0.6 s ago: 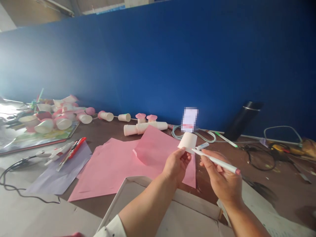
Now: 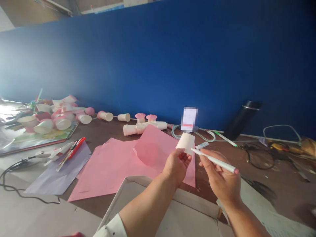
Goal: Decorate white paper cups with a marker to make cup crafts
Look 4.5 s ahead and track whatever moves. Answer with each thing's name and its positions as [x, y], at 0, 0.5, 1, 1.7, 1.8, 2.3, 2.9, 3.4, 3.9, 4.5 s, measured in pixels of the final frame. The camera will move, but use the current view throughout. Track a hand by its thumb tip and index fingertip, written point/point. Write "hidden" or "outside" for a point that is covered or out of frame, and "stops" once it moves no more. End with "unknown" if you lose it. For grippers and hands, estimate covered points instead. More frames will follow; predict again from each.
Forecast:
white paper cup: [186, 142] [188, 142] [188, 141] [193, 141] [192, 141] [182, 139] stops

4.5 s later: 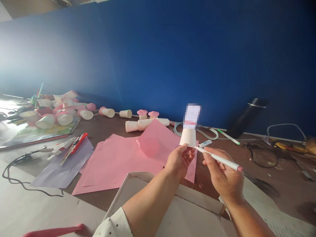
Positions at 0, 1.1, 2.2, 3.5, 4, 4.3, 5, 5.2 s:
white paper cup: [188, 137] [189, 138] [193, 139] [199, 138] [197, 138] stops
white marker with pink end: [219, 159] [219, 158] [214, 157] [226, 161] [221, 159] stops
left hand: [186, 144]/[188, 144] [188, 145]/[190, 145] [191, 147]/[193, 147] [194, 146]/[196, 148] [195, 145]/[198, 149] [195, 146]/[198, 148] stops

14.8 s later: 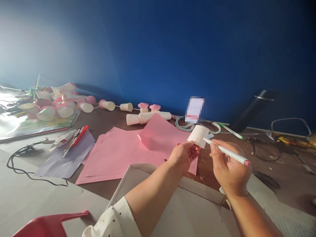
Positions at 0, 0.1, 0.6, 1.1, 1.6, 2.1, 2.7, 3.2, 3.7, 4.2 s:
white marker with pink end: [227, 151] [226, 151] [224, 150] [224, 150] [233, 145] [223, 145] [235, 144] [219, 149] stops
left hand: [193, 142]/[197, 142] [193, 142]/[197, 143] [193, 142]/[198, 143] [193, 141]/[197, 142] [193, 141]/[196, 142] [198, 143]/[201, 145] [195, 142]/[195, 143] [196, 142]/[195, 143] [200, 141]/[197, 145] [200, 142]/[198, 145]
right hand: [213, 147]/[214, 141] [212, 147]/[213, 141] [210, 147]/[211, 142] [211, 147]/[212, 141] [224, 137]/[226, 134] [211, 137]/[212, 135] [224, 140]/[224, 131] [207, 146]/[208, 138] [206, 147]/[206, 139] [205, 147]/[205, 139]

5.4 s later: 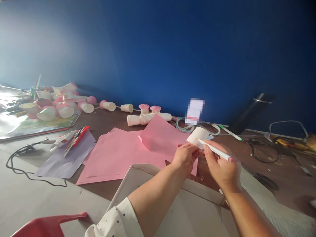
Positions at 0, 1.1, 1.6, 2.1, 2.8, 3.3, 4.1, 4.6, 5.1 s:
white marker with pink end: [216, 150] [216, 149] [217, 130] [197, 122] [198, 119] [201, 118] [219, 144] [211, 147] [210, 146]
left hand: [200, 143]/[198, 147] [197, 144]/[197, 145] [192, 143]/[192, 143] [193, 142]/[194, 141] [196, 140]/[195, 142] [195, 141]/[196, 143] [193, 142]/[192, 144] [195, 142]/[193, 146] [197, 143]/[195, 145]
right hand: [206, 148]/[205, 141] [206, 147]/[206, 141] [210, 127]/[208, 123] [197, 126]/[194, 120] [199, 125]/[193, 116] [202, 125]/[196, 115] [209, 140]/[208, 135] [201, 144]/[203, 142] [201, 144]/[202, 142]

